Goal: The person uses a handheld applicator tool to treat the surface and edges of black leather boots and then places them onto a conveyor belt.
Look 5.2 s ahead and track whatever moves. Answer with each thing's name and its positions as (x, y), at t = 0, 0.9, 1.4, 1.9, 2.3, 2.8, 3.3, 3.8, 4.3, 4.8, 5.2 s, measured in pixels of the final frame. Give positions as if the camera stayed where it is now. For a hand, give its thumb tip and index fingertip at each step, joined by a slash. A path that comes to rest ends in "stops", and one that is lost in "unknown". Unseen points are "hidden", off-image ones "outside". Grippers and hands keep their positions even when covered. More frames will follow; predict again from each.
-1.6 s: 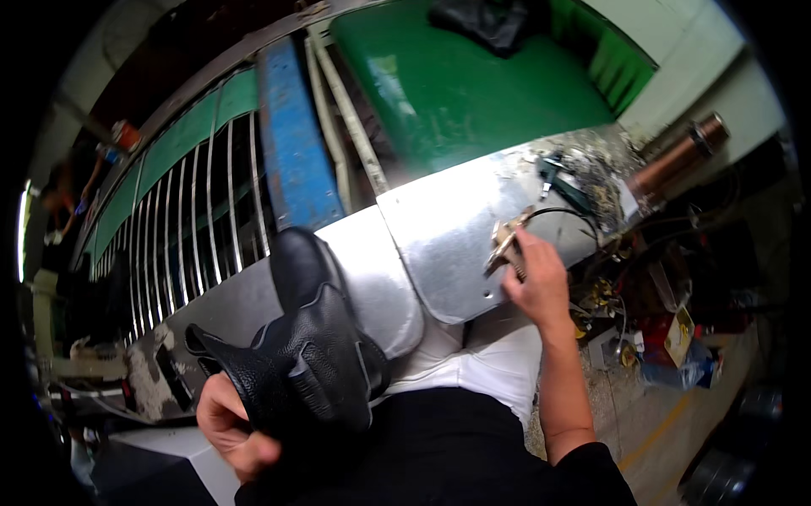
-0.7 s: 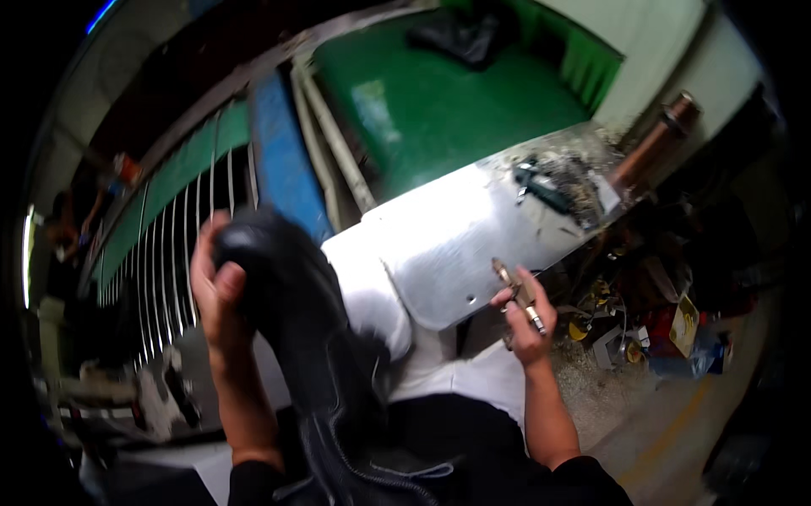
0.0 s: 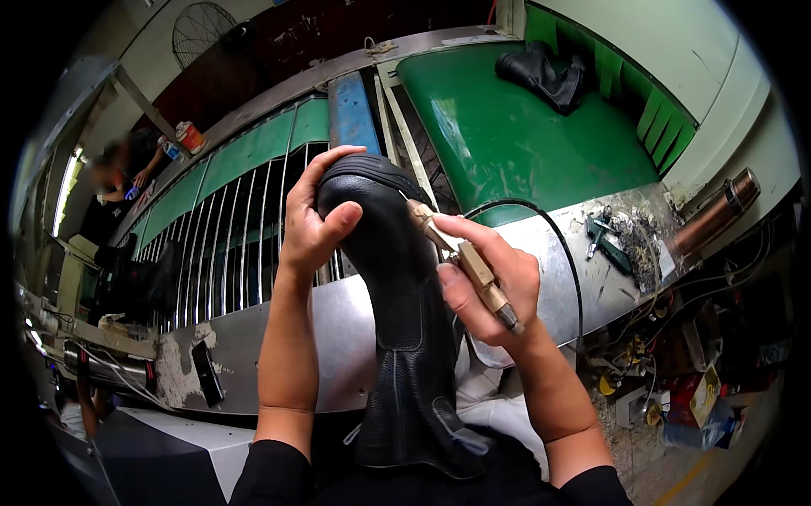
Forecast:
metal spray applicator with hose: (469, 266) (482, 326) (400, 273) (447, 310) (479, 307) (467, 297) (494, 317) (460, 307) (463, 337) (490, 363) (527, 408)
black leather boot: (405, 323) (374, 321) (365, 329) (348, 308) (372, 321) (374, 322) (376, 329) (402, 255) (401, 293) (410, 277) (407, 273)
left hand: (362, 212)/(361, 152) (303, 185)/(324, 158) (279, 189)/(302, 162) (265, 190)/(280, 177) (305, 187)/(319, 153) (308, 185)/(325, 155) (276, 201)/(305, 189) (258, 314)/(273, 312) (356, 410)/(377, 407) (395, 396)/(421, 396) (436, 380)/(471, 388)
right hand: (449, 276)/(446, 221) (470, 337)/(465, 305) (408, 297)/(401, 241) (445, 324)/(441, 281) (466, 321)/(452, 279) (454, 307)/(438, 272) (484, 325)/(466, 300) (446, 308)/(438, 286) (449, 338)/(445, 311) (477, 369)/(469, 341) (514, 413)/(510, 384)

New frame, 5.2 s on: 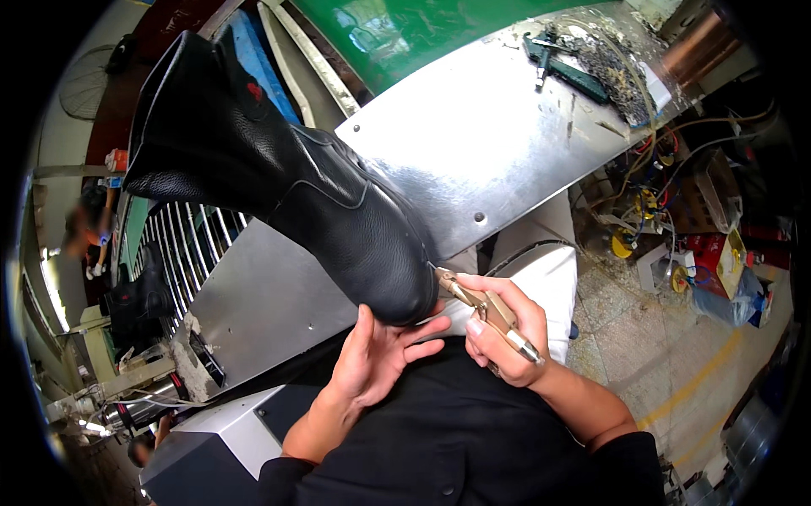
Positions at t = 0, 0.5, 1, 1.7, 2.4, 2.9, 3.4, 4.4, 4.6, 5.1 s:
metal spray applicator with hose: (492, 311) (554, 224) (563, 196) (547, 160) (493, 246) (550, 146) (560, 136) (592, 138) (589, 145) (576, 135)
black leather boot: (291, 183) (309, 135) (324, 141) outside (309, 184) (282, 61) outside stops
black leather boot: (139, 300) (139, 300) (139, 300) (139, 300) (139, 300) (139, 300) (139, 300) (147, 281) (141, 269) (154, 265)
left hand: (359, 299)/(423, 292) (478, 182)/(522, 187) (245, 192)/(237, 177) (257, 223)/(235, 204) (242, 243)/(222, 220) outside (390, 87)/(391, 61) (134, 275)/(129, 290) (147, 267)/(148, 279) (88, 288)/(98, 280)
right hand: (474, 322)/(462, 281) (534, 223)/(538, 179) (553, 189)/(544, 153) (531, 150)/(519, 122) (479, 257)/(484, 207) (533, 144)/(544, 112) (546, 136)/(554, 105) (581, 128)/(592, 97) (574, 130)/(584, 99) (562, 131)/(569, 99)

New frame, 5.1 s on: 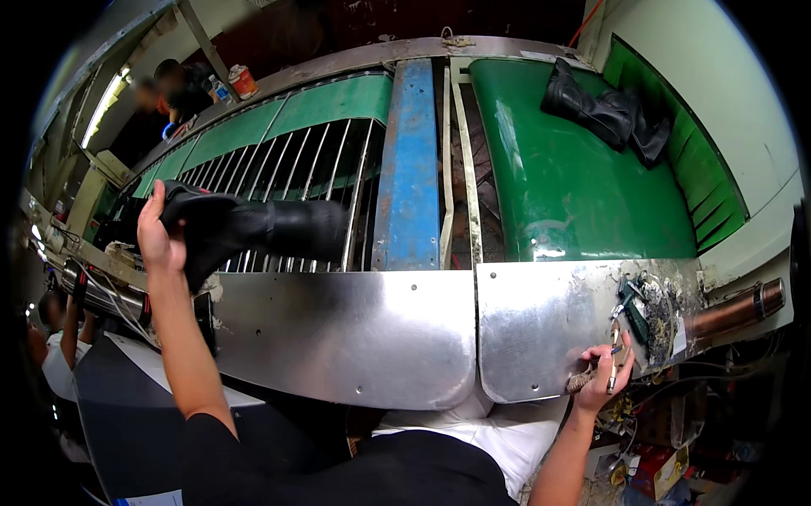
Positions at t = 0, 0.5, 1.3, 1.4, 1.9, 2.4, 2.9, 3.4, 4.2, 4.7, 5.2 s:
metal spray applicator with hose: (613, 357) (615, 357) (611, 357) (596, 365) (546, 314) (522, 356) (509, 372) (486, 357) (482, 389) (514, 441) (564, 448)
black leather boot: (241, 228) (439, 370) (468, 398) (468, 389) (453, 354) (436, 339) (401, 338) (336, 297) (407, 292) (434, 301) (481, 283)
left hand: (161, 177)/(176, 183) (332, 212)/(378, 208) (475, 358)/(464, 211) (464, 331)/(455, 202) (456, 243)/(452, 165) (420, 203)/(426, 151) (375, 182)/(392, 154) (283, 260)/(304, 260) (394, 416)/(413, 423) (433, 407)/(461, 427) (547, 384)/(564, 405)
right hand: (608, 352)/(622, 331) (606, 357)/(621, 334) (603, 357)/(614, 335) (587, 364)/(597, 338) (517, 327)/(530, 271) (503, 358)/(512, 320) (497, 378)/(499, 347) (473, 359)/(479, 331) (465, 392)/(475, 358) (499, 445)/(504, 415) (551, 443)/(574, 417)

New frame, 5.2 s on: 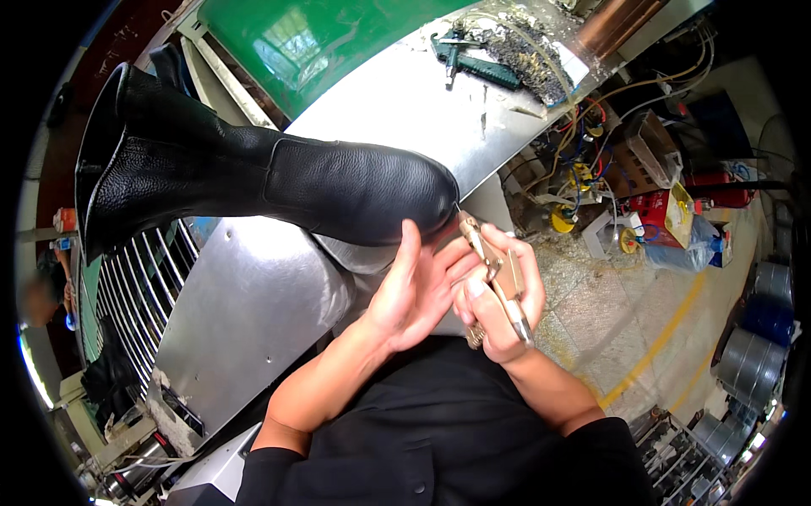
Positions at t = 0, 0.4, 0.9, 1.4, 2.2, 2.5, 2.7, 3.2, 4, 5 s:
metal spray applicator with hose: (499, 278) (506, 242) (480, 121) (449, 232) (444, 122) (464, 109) (463, 108) (453, 109) (400, 94) (394, 100)
black leather boot: (260, 177) (267, 158) (272, 214) (278, 214) outside hidden outside stops
left hand: (402, 217)/(472, 221) (229, 249)/(228, 229) (237, 277)/(207, 250) (241, 285)/(208, 255) unknown
right hand: (475, 284)/(484, 230) (482, 240)/(484, 194) (459, 119)/(448, 99) (429, 232)/(437, 191) (428, 116)/(446, 81) (446, 104)/(459, 71) (446, 107)/(459, 74) (438, 110)/(448, 72) (395, 109)/(383, 84) (395, 110)/(384, 83)

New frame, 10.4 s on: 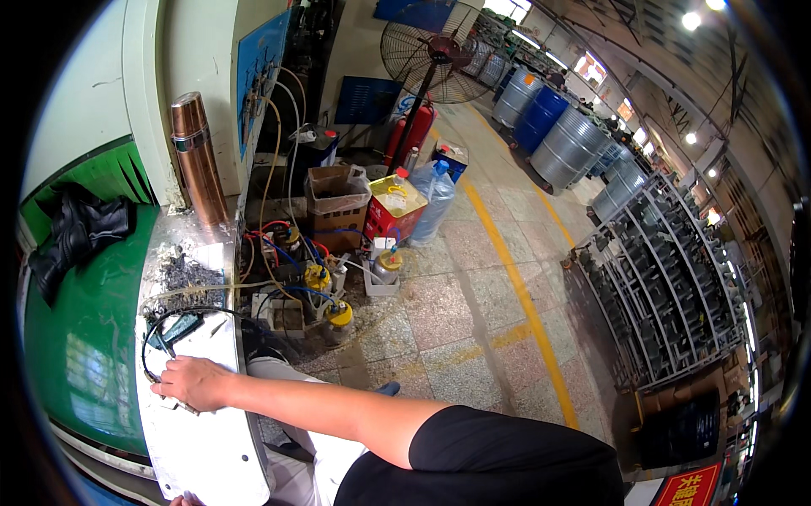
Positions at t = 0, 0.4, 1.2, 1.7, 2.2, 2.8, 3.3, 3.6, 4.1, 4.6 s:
metal spray applicator with hose: (172, 396) (180, 383) (181, 375) (183, 369) (188, 380) (186, 389) (188, 391) (197, 401) (198, 398) (234, 475)
left hand: (187, 502)/(177, 499) (183, 496)/(187, 496) (187, 485)/(182, 480) (184, 483)/(180, 480) unknown
right hand: (177, 395)/(159, 389) (178, 380)/(165, 376) (177, 371)/(151, 368) (179, 367)/(153, 363) (183, 372)/(153, 368) (181, 382)/(155, 375) (188, 388)/(163, 385) (200, 399)/(174, 392) (203, 404)/(178, 388) (243, 489)/(212, 480)

